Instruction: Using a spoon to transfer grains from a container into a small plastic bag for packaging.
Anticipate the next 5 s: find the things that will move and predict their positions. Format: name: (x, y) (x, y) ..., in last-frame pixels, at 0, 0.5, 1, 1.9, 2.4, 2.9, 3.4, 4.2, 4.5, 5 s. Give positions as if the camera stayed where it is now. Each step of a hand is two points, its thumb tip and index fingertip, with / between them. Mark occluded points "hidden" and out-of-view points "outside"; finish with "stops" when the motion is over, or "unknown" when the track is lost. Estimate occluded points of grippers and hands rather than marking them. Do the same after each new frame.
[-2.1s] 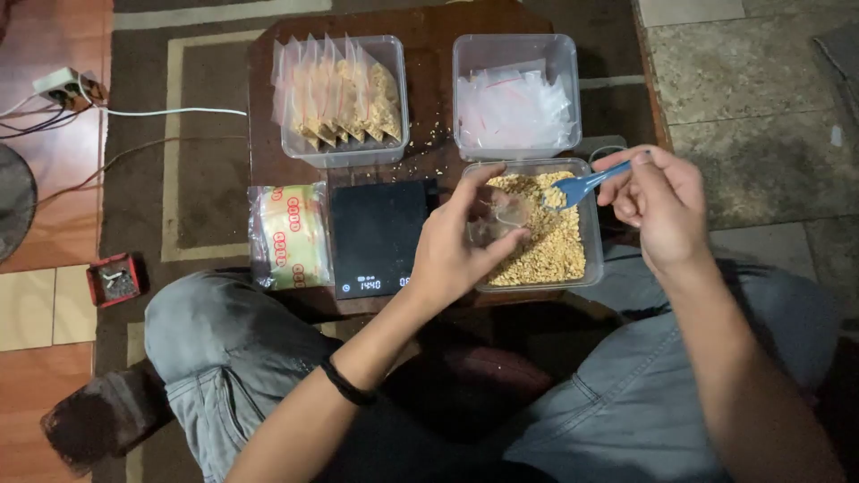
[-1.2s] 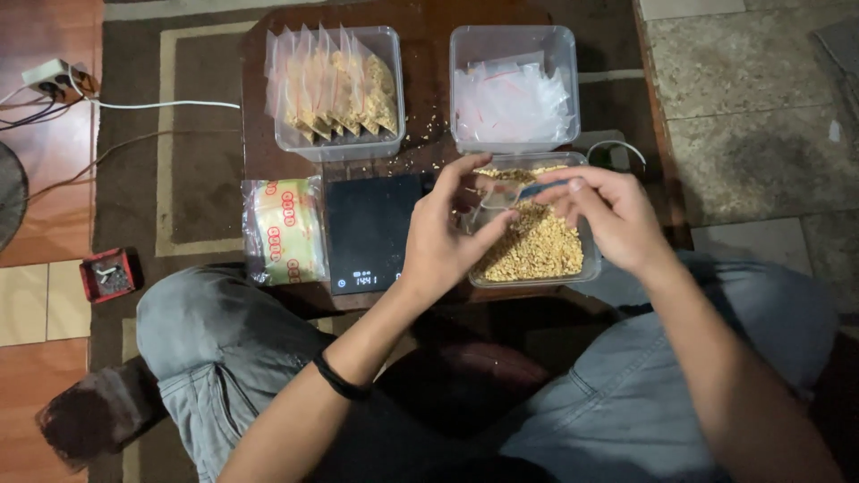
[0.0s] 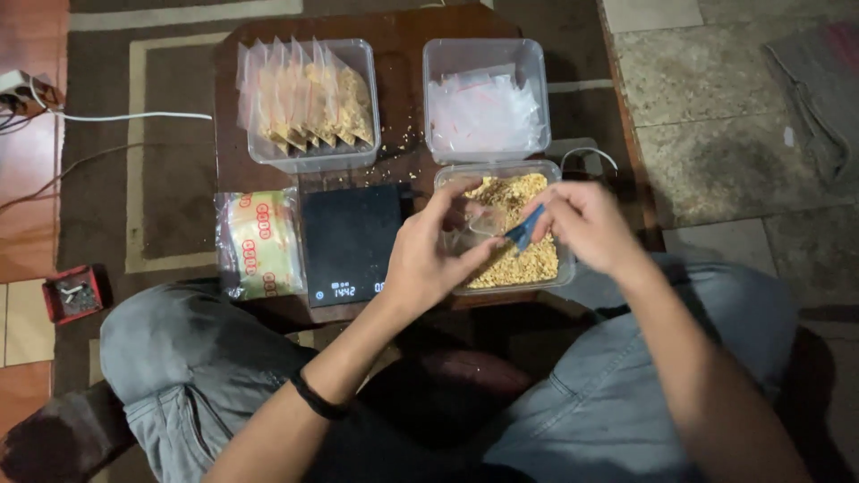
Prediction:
blue plastic spoon: (528, 224) (546, 195) (544, 217) (564, 189) (550, 193) (531, 234) (556, 195) (549, 186) (512, 214) (530, 197)
left hand: (498, 246)/(479, 181) (498, 256)/(486, 185) (489, 235)/(476, 176) (493, 250)/(479, 186) (492, 245)/(477, 184) (490, 227)/(467, 174) (496, 244)/(475, 179) (491, 234)/(470, 172) (488, 225)/(463, 170) (489, 224)/(460, 169)
right hand: (551, 201)/(526, 214) (592, 171)/(556, 175) (574, 196)/(547, 202) (607, 162)/(575, 164) (591, 173)/(557, 180) (540, 214)/(528, 241) (588, 172)/(559, 175) (581, 166)/(553, 170) (526, 201)/(509, 209) (555, 174)/(535, 180)

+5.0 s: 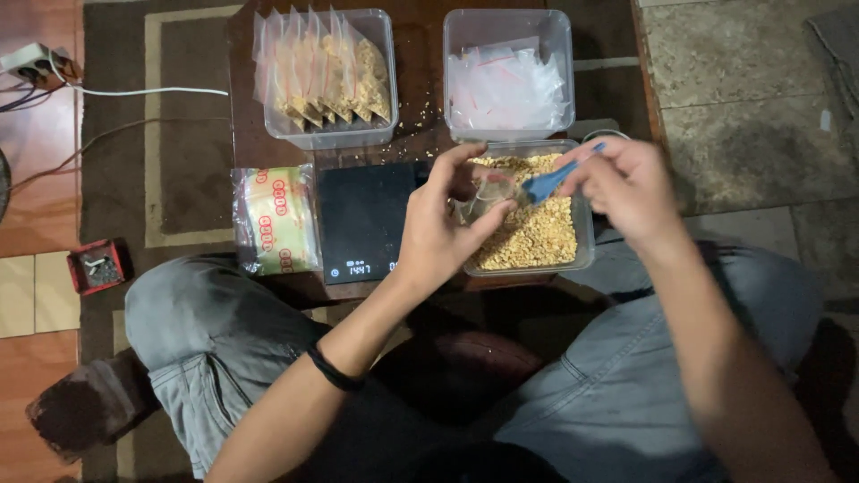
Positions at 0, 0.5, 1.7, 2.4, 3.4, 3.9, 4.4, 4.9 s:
blue plastic spoon: (554, 178) (545, 176) (572, 168) (525, 221) (544, 183) (536, 208) (578, 174) (541, 185)
left hand: (512, 205)/(484, 147) (514, 215)/(492, 150) (517, 225)/(501, 153) (501, 194)/(486, 140) (514, 225)/(497, 152) (504, 205)/(492, 149) (512, 228)/(502, 158) (515, 227)/(502, 153)
right hand: (582, 155)/(560, 161) (578, 169)/(554, 166) (618, 145)/(591, 147) (545, 206)/(525, 209) (574, 176)/(551, 172) (557, 193)/(537, 195) (611, 154)/(587, 157) (569, 178)/(546, 178)

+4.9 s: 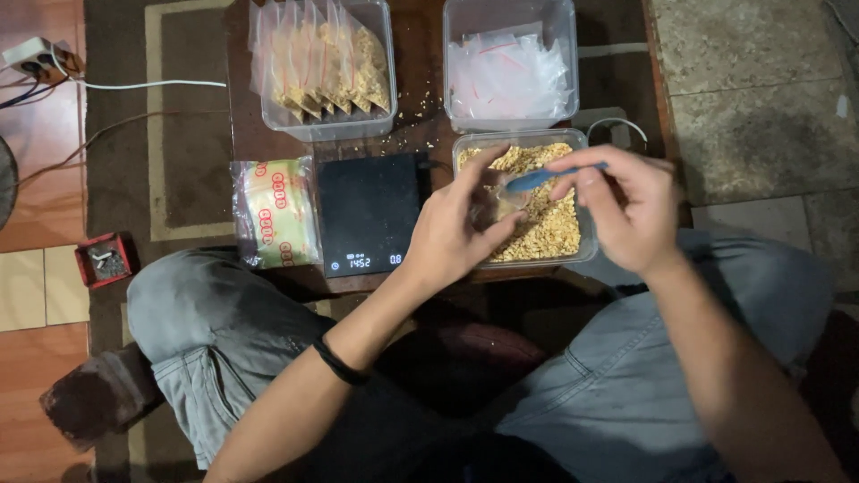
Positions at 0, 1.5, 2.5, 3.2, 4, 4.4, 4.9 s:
blue plastic spoon: (545, 176) (542, 170) (576, 177) (574, 157) (551, 182) (573, 154) (570, 166)
left hand: (518, 219)/(504, 143) (515, 214)/(497, 141) (516, 212)/(499, 140) (518, 213)/(502, 136) (513, 203)/(494, 132) (509, 220)/(495, 142) (509, 208)/(494, 134)
right hand: (574, 168)/(551, 169) (568, 163)/(544, 161) (608, 146)/(582, 158) (622, 137)/(585, 141) (581, 155)/(558, 164) (616, 134)/(588, 137) (610, 138)/(580, 146)

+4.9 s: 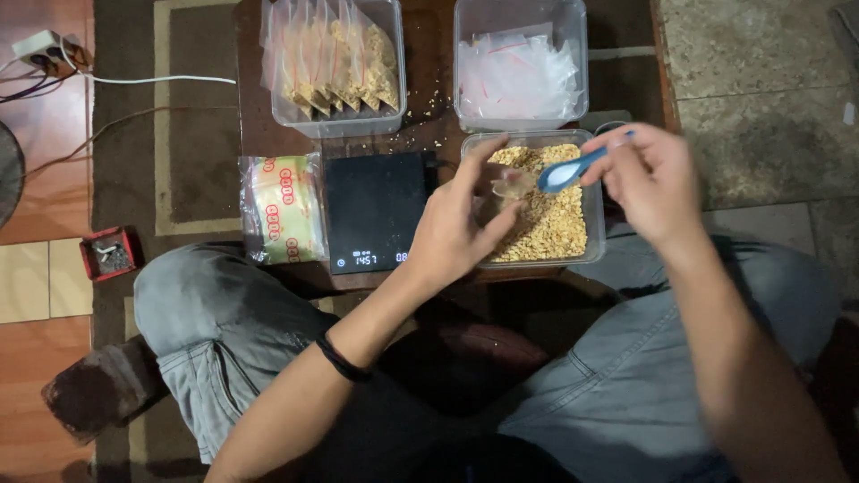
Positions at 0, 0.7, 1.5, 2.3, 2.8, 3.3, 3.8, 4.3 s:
blue plastic spoon: (577, 166) (541, 196) (568, 161) (538, 181) (570, 157) (574, 147) (535, 184) (578, 146)
small clear zip bag: (502, 192) (503, 192) (506, 192) (495, 177) (496, 189) (492, 186) (485, 176) (496, 186)
left hand: (517, 207)/(504, 132) (525, 201)/(505, 129) (525, 214)/(504, 127) (511, 188)/(486, 119) (510, 202)/(491, 125) (513, 200)/(492, 123) (504, 183)/(475, 118) (515, 203)/(493, 123)
right hand: (619, 139)/(588, 146) (556, 174)/(538, 184) (612, 137)/(579, 141) (557, 168)/(536, 171) (616, 130)/(586, 133) (626, 131)/(590, 130) (560, 162)/(538, 170) (631, 125)/(592, 126)

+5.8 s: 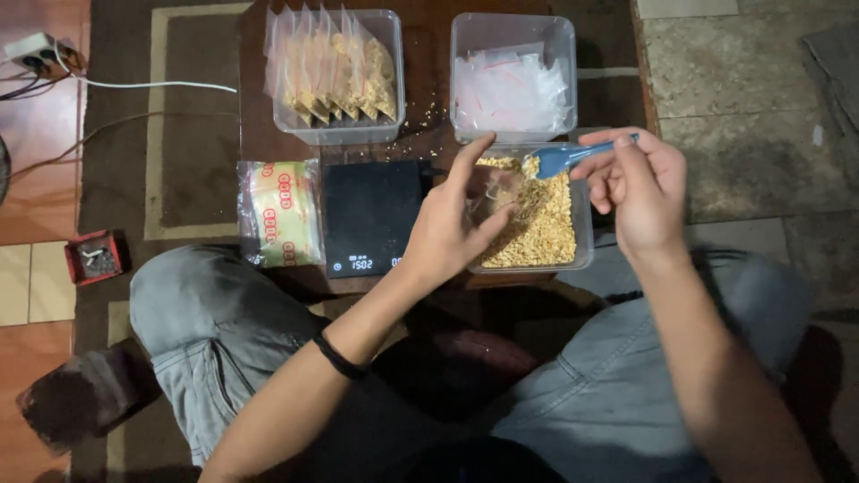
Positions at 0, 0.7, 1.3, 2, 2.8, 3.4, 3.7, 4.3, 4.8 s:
blue plastic spoon: (574, 154) (553, 192) (537, 204) stops
small clear zip bag: (494, 195) (493, 185) (505, 192) (531, 188) (542, 189) (542, 186) (541, 188) (551, 188) (550, 188)
left hand: (510, 209)/(490, 131) (505, 196)/(483, 125) (532, 217)/(481, 129) (529, 215)/(517, 203) (541, 237)/(514, 211) (532, 220)/(514, 210) (538, 223)/(517, 210) (489, 178)/(482, 176) (484, 180)/(483, 168)
right hand: (624, 137)/(591, 138) (566, 183)/(563, 174) (510, 216)/(515, 173) (519, 209)/(530, 175) (533, 218)/(544, 193) (527, 218)/(528, 186) (529, 212)/(536, 187) (548, 205)/(550, 175) (550, 201)/(545, 178)

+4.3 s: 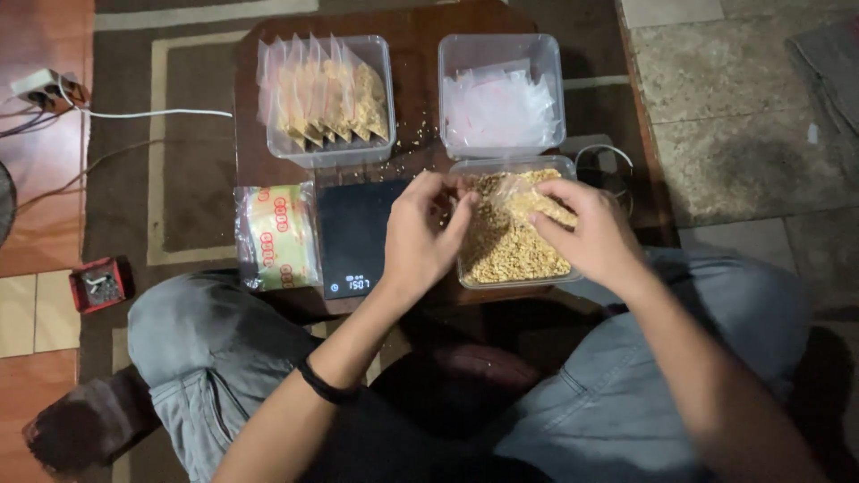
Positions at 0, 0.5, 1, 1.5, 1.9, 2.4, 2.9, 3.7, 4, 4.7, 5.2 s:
small clear zip bag: (537, 204) (536, 204) (536, 204) (536, 204) (536, 201) (515, 203) (507, 204) (507, 196) (516, 192) (505, 207) (497, 220)
left hand: (472, 199)/(466, 197) (468, 201)/(467, 190) (470, 205)/(468, 194) (471, 206)/(470, 194) (476, 209)/(471, 191) (496, 231)/(487, 218) (500, 232)/(486, 212) (499, 228)/(485, 206) (508, 236)/(490, 217) (505, 230)/(490, 205) (512, 229)/(504, 209)
right hand: (535, 221)/(536, 191) (536, 217)/(530, 195) (542, 216)/(532, 196) (541, 214)/(536, 193) (532, 225)/(528, 178) (504, 235)/(508, 180) (516, 222)/(515, 190) (507, 230)/(504, 201) (512, 217)/(515, 181) (509, 214)/(507, 198) (509, 213)/(507, 206)

